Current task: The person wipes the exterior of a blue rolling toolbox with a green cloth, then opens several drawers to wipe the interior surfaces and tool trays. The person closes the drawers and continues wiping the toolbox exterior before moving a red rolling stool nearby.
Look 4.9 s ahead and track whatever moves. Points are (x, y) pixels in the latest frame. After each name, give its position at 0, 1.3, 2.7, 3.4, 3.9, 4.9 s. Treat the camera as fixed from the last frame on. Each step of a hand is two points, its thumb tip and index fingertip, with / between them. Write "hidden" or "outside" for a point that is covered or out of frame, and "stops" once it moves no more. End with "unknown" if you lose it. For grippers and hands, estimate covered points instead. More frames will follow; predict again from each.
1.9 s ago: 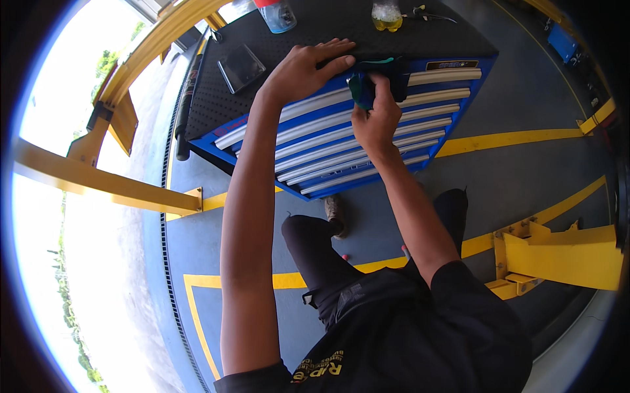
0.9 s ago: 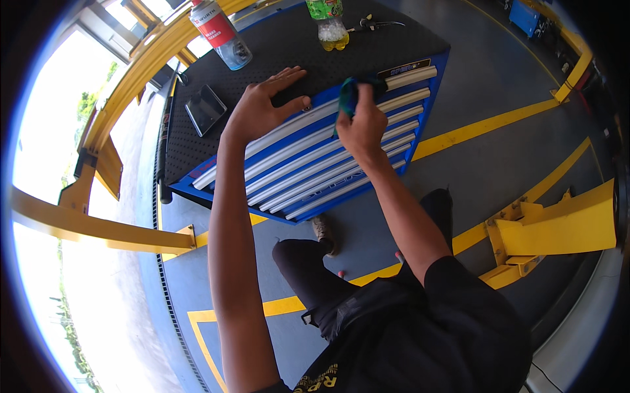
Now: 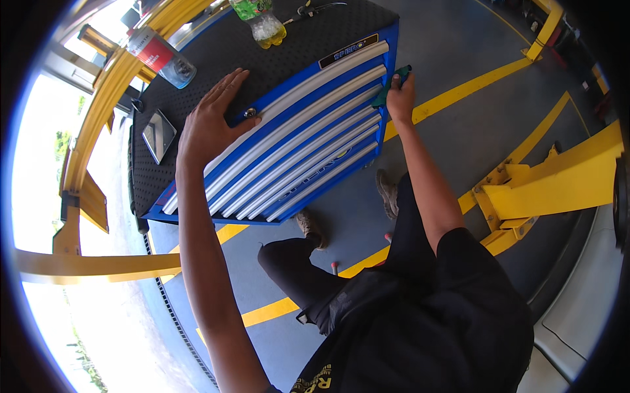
green and black cloth: (394, 84) (378, 153) (352, 88) (361, 132) (338, 66) (269, 90)
left hand: (257, 120)/(246, 71) (256, 115)/(241, 66) (262, 106)/(239, 76) (239, 82)/(237, 76) (246, 90)/(238, 77) (237, 83)/(237, 74)
right hand: (395, 74)/(400, 70) (384, 146)/(390, 145) (353, 108)/(342, 89) (374, 119)/(369, 113) (320, 87)/(313, 64) (253, 126)/(236, 100)

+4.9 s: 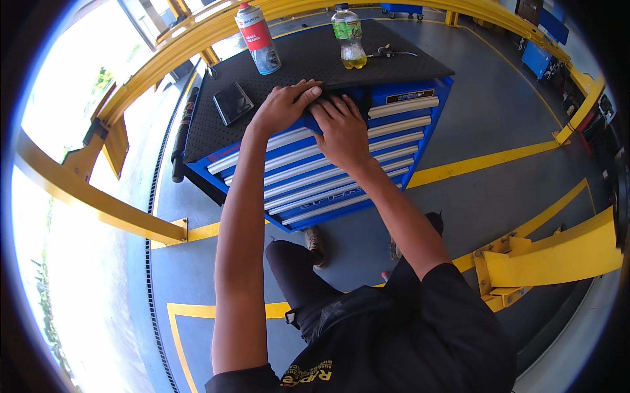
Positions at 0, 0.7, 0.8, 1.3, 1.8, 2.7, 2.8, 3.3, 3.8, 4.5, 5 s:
green and black cloth: (340, 105) (388, 98) (387, 98) (370, 138) (387, 106) (308, 187) (316, 221) (348, 184) (313, 186) (350, 151) (365, 123)
black smartphone: (232, 103) (232, 103) (232, 103) (232, 103) (232, 103) (232, 103) (232, 103) (230, 94) (231, 97) (244, 110) (231, 134)
left hand: (319, 89)/(317, 83) (318, 91)/(314, 86) (317, 94)/(312, 87) (317, 94)/(312, 86) (314, 90)/(311, 85) (314, 81)/(304, 83) (277, 70)/(264, 69) (248, 97)/(215, 85) (250, 105)/(202, 87) (258, 122)/(225, 102) (251, 155)/(218, 116)
right hand: (316, 130)/(312, 103) (369, 98)/(376, 84) (369, 103)/(375, 88) (378, 116)/(374, 116) (354, 112)/(364, 92) (326, 193)/(318, 177) (325, 208)/(322, 197) (350, 175)/(349, 166) (319, 187)/(316, 183) (338, 151)/(352, 152) (361, 122)/(369, 127)

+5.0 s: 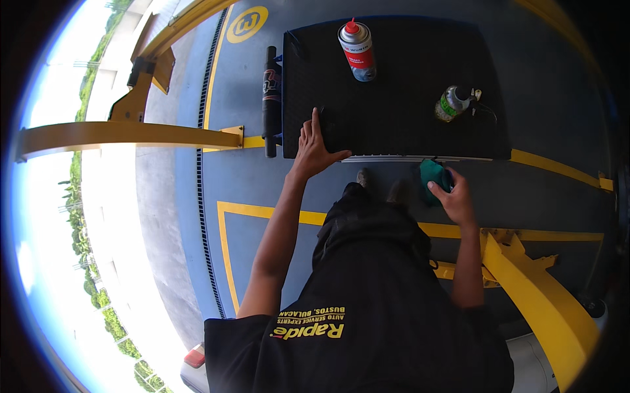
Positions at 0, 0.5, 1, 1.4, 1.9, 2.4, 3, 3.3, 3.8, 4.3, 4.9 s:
green and black cloth: (433, 180) (425, 176) (343, 148) (347, 157) (341, 177) (354, 275) (350, 312) (334, 310) (349, 376) (340, 366) (354, 317)
black smartphone: (327, 130) (341, 130) (349, 125) (350, 124) (351, 130) (334, 128) (326, 126) (320, 126) (325, 129) stops
red step stool with metal frame: (376, 293) (376, 293) (376, 293) (376, 293) (376, 293) (376, 293) (376, 293) (376, 293) (377, 299) (368, 296) (366, 274)
left hand: (343, 153)/(314, 109) (328, 150)/(341, 110) (342, 139)/(354, 118) (343, 140)/(357, 116) (343, 149)/(364, 107) (342, 133)/(338, 102) (331, 108)/(330, 110) (324, 105)/(326, 116) (327, 112)/(327, 121) (328, 116)/(328, 119) (330, 112)/(326, 114)
right hand: (430, 182)/(434, 180) (424, 188)/(432, 177) (322, 160)/(324, 142) (340, 167)/(340, 147) (346, 174)/(355, 165) (359, 270)/(359, 270) (364, 319)/(359, 326) (348, 305)/(349, 312) (362, 383)/(356, 375) (349, 364)/(354, 364) (364, 311)/(367, 310)

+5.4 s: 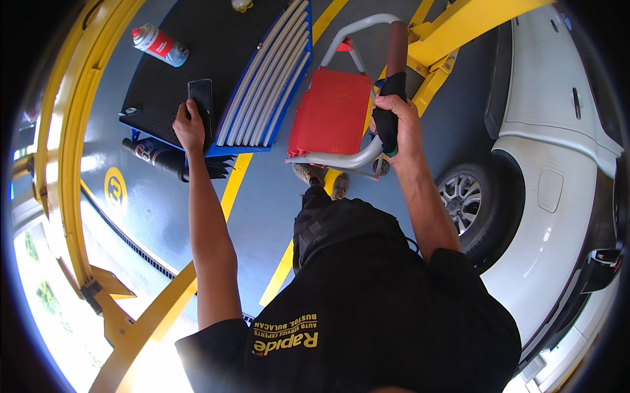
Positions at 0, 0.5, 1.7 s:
green and black cloth: (388, 114) (381, 78) (425, 162)
red step stool with metal frame: (337, 110) (334, 89) (362, 119)
right hand: (380, 97)/(377, 97) (377, 54)/(372, 58) (419, 146)/(413, 150)

